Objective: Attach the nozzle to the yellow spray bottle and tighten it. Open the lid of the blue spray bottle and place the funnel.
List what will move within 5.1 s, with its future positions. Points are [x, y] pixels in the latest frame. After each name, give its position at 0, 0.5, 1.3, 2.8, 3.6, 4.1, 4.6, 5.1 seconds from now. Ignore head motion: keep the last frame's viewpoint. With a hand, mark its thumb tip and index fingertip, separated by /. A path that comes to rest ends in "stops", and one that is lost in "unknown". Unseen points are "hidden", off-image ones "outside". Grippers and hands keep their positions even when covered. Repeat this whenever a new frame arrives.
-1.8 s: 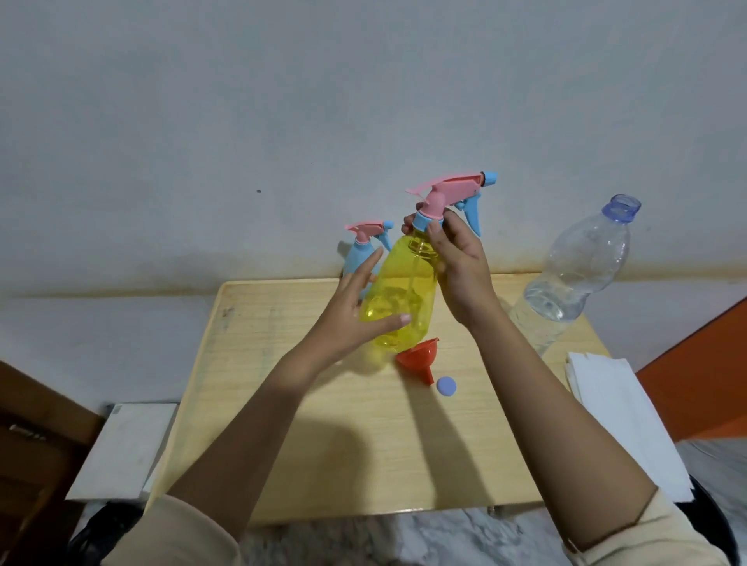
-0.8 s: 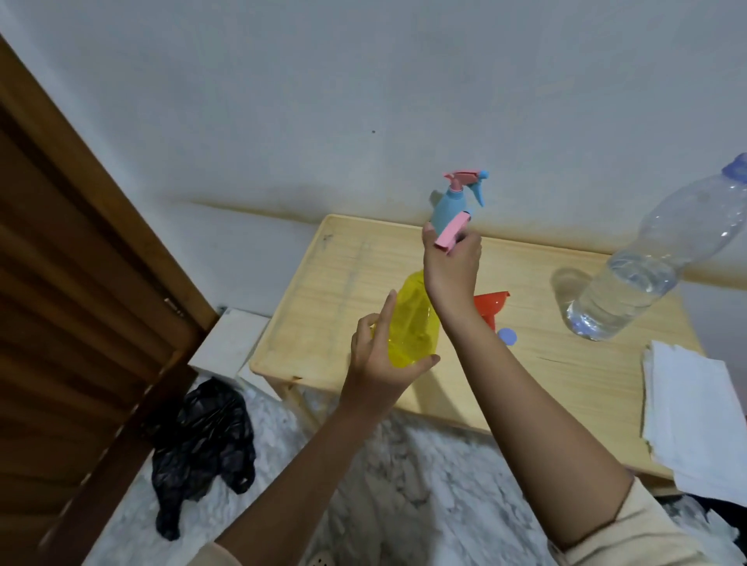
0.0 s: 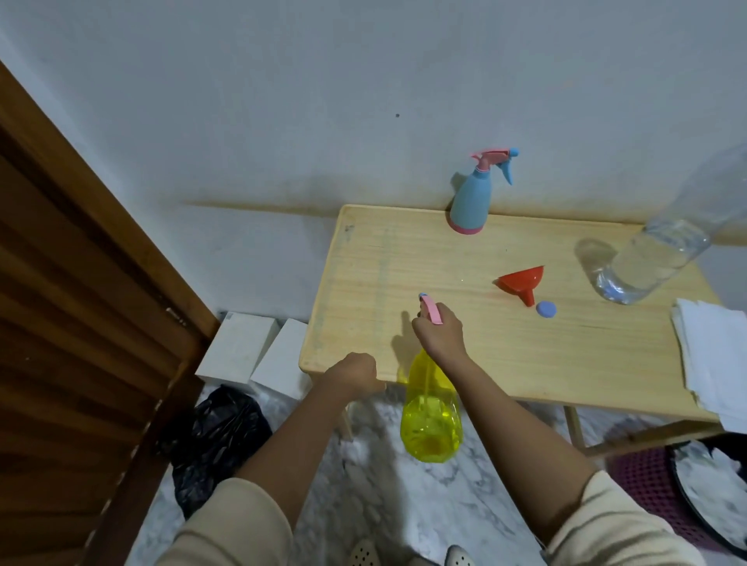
yellow spray bottle: [431, 403] [410, 410] [408, 395] [551, 186] [541, 185] stops
blue spray bottle: [470, 202] [470, 202] [470, 202] [470, 202] [470, 202] [473, 198] [478, 195] [476, 183]
pink and blue spray nozzle: [496, 158] [496, 158] [496, 158] [496, 158] [496, 158] [494, 155] [519, 137] [506, 107]
left hand: [380, 384]/[368, 382] [365, 392]/[354, 396] [366, 363]/[360, 362] [559, 205]/[541, 194] [543, 206]/[522, 204] [484, 196]/[466, 190] [489, 210]/[468, 174] [487, 199]/[469, 149]
right hand: [420, 322]/[419, 325] [397, 317]/[392, 306] [401, 309]/[395, 308] [551, 156]/[584, 147] [563, 166]/[585, 153] [476, 173]/[481, 166] [494, 154]/[496, 155] [495, 129]/[505, 134]

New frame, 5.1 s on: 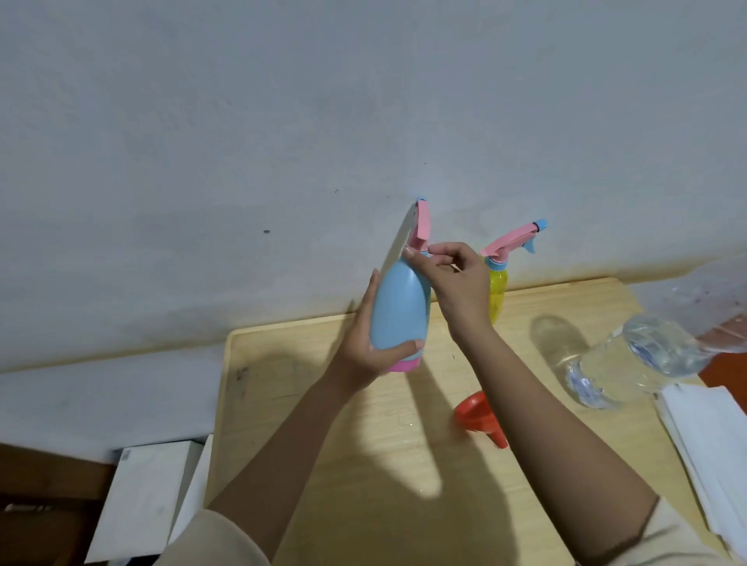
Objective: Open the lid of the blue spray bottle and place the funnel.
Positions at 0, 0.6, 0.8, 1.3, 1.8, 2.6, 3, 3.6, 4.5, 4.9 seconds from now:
blue spray bottle: [400, 310] [396, 307] [397, 306] [385, 323] [361, 356] [372, 387] [373, 387] [376, 390] [377, 402] [386, 394]
pink and blue spray nozzle: [420, 225] [435, 222] [440, 217] [477, 178] [443, 282] [418, 368] [431, 380] stops
red funnel: [477, 415] [477, 415] [477, 415] [477, 415] [477, 415] [477, 415] [478, 424] [476, 353] [379, 354] [385, 357]
left hand: [422, 344]/[381, 270] [419, 344]/[380, 266] [421, 340]/[382, 265] [410, 355]/[369, 285] [388, 386]/[344, 329] [395, 406]/[363, 357] [392, 409]/[353, 354] [392, 410]/[356, 358] [402, 412]/[361, 373] [450, 435]/[410, 416]
right hand: [411, 249]/[425, 249] [406, 248]/[417, 244] [422, 249]/[418, 243] [437, 198]/[436, 211] [421, 305]/[424, 312] [408, 388]/[422, 378] [445, 400]/[494, 356] [445, 365]/[499, 324] [351, 386]/[396, 312] [499, 397]/[511, 349]

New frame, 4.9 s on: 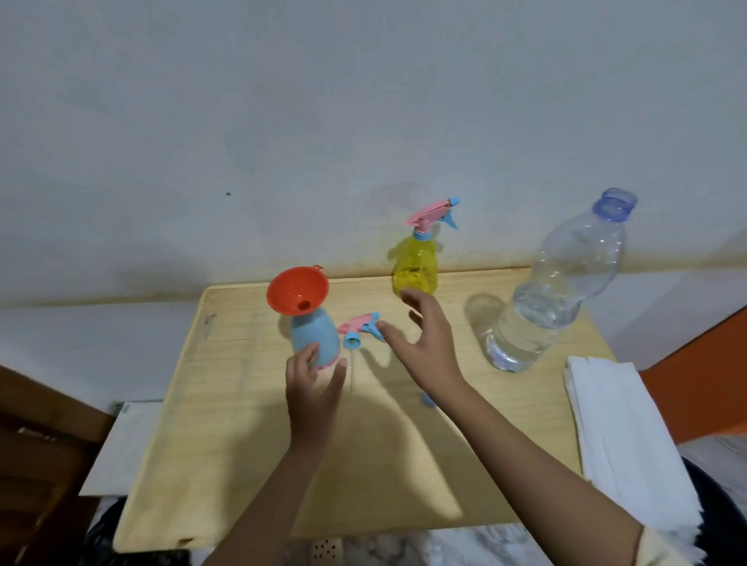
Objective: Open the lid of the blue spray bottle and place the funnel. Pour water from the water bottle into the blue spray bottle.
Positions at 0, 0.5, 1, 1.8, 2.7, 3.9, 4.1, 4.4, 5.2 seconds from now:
clear plastic water bottle: [557, 286] [557, 286] [463, 291] [434, 308] [441, 306] [445, 293] [445, 293] [445, 301] [543, 283]
left hand: [347, 360]/[321, 347] [626, 289]/[568, 212] [486, 268]/[421, 225] [385, 294]/[337, 294] [386, 292]/[341, 298] [387, 283]/[345, 291] [387, 281]/[345, 290] [388, 280]/[341, 285] [591, 279]/[543, 213]
right hand: [377, 323]/[398, 291] [528, 344]/[576, 314] [475, 349]/[500, 285] [472, 348]/[453, 274] [484, 341]/[458, 268] [492, 327]/[463, 255] [490, 326]/[461, 254] [484, 338]/[461, 263] [517, 342]/[556, 289]

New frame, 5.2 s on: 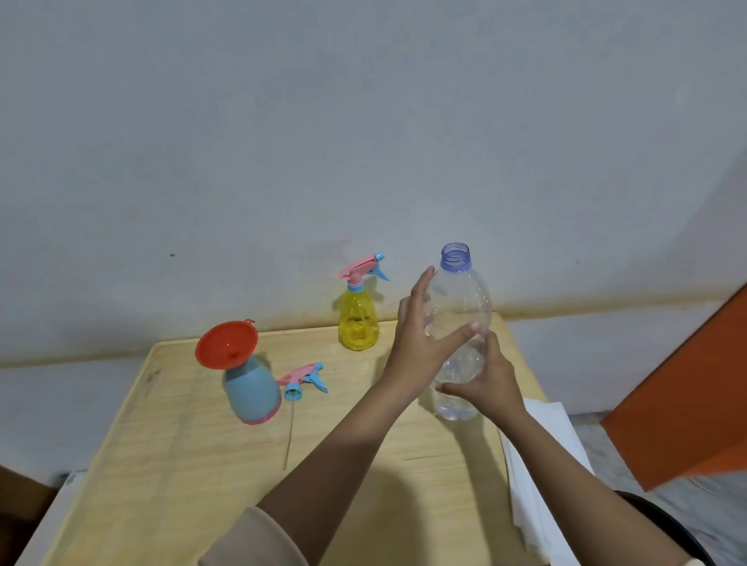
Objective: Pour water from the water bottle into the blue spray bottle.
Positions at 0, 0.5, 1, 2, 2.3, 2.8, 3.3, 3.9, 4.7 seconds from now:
red funnel: [226, 345] [226, 345] [226, 345] [224, 343] [223, 342] [225, 342] [225, 339] [225, 337] [236, 333]
clear plastic water bottle: [458, 329] [475, 328] [466, 349] stops
left hand: [476, 325]/[434, 268] [499, 325]/[469, 264] [481, 323]/[456, 278] [231, 384]/[234, 369] [238, 383]/[237, 364] [239, 384]/[239, 365] stops
right hand: [435, 386]/[470, 334] [441, 377]/[481, 338] [465, 379]/[493, 349] [191, 374]/[250, 320] [193, 366]/[244, 319] [196, 366]/[246, 319] [199, 364]/[242, 313] [194, 356]/[244, 312] [207, 361]/[249, 309]

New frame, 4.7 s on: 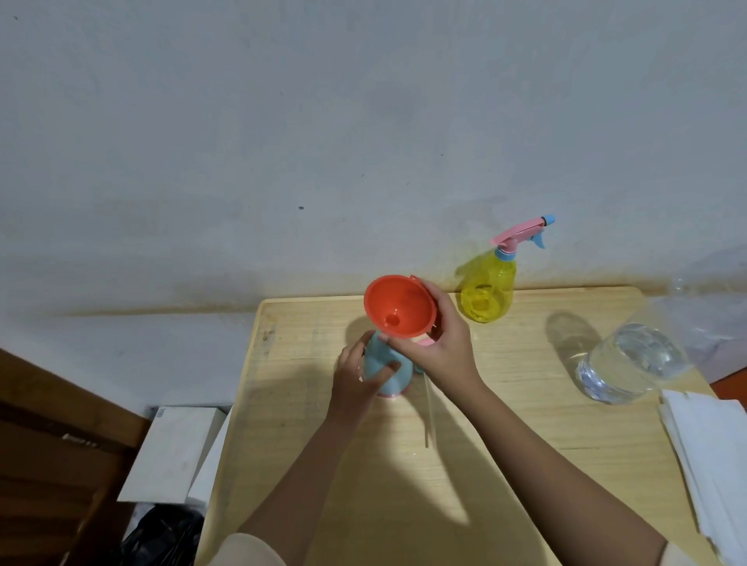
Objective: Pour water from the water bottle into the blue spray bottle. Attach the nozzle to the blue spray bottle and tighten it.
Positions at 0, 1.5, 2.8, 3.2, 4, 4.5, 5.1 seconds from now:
blue spray bottle: [389, 364] [388, 357] [423, 328] [438, 315] [461, 278] [467, 259] [464, 264]
pink and blue spray nozzle: [425, 342] [429, 346] [417, 251] [455, 233] [490, 190] [480, 174] [487, 162]
red funnel: [400, 307] [518, 364] stops
left hand: [401, 365]/[379, 336] [402, 381]/[371, 329] [435, 353]/[412, 281] [454, 341]/[425, 261] [478, 309]/[448, 219] [475, 291]/[438, 199] [477, 292]/[438, 201]
right hand: [380, 339]/[415, 279] [413, 351]/[429, 356] [419, 282]/[413, 266] [442, 269]/[449, 251] [462, 214]/[471, 202] [474, 209]/[485, 184] [472, 208]/[493, 185]

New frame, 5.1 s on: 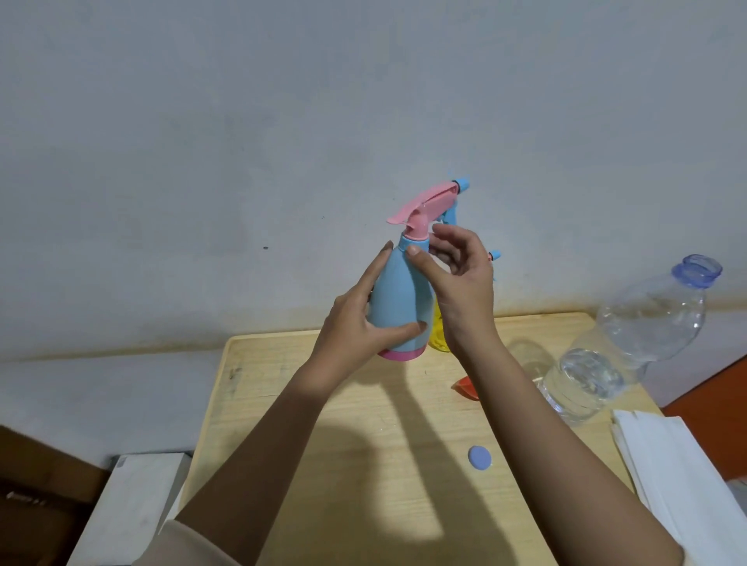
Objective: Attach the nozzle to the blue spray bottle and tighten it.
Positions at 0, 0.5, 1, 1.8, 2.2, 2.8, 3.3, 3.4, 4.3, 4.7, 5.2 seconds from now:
blue spray bottle: [402, 301] [404, 308] [414, 302] [418, 401] outside outside outside outside outside outside [351, 547]
pink and blue spray nozzle: [430, 207] [444, 227] [450, 205] [450, 302] [453, 437] [354, 561] outside outside outside outside [362, 425]
left hand: [423, 325]/[385, 243] [428, 332]/[388, 251] [426, 351]/[395, 251] [448, 446]/[399, 365] outside/[406, 509] outside outside outside outside outside outside/[340, 484]
right hand: [412, 249]/[431, 228] [412, 253]/[419, 242] [435, 233]/[428, 221] [403, 299]/[431, 309] [421, 417]/[428, 453] outside outside outside outside outside [341, 443]/[353, 432]

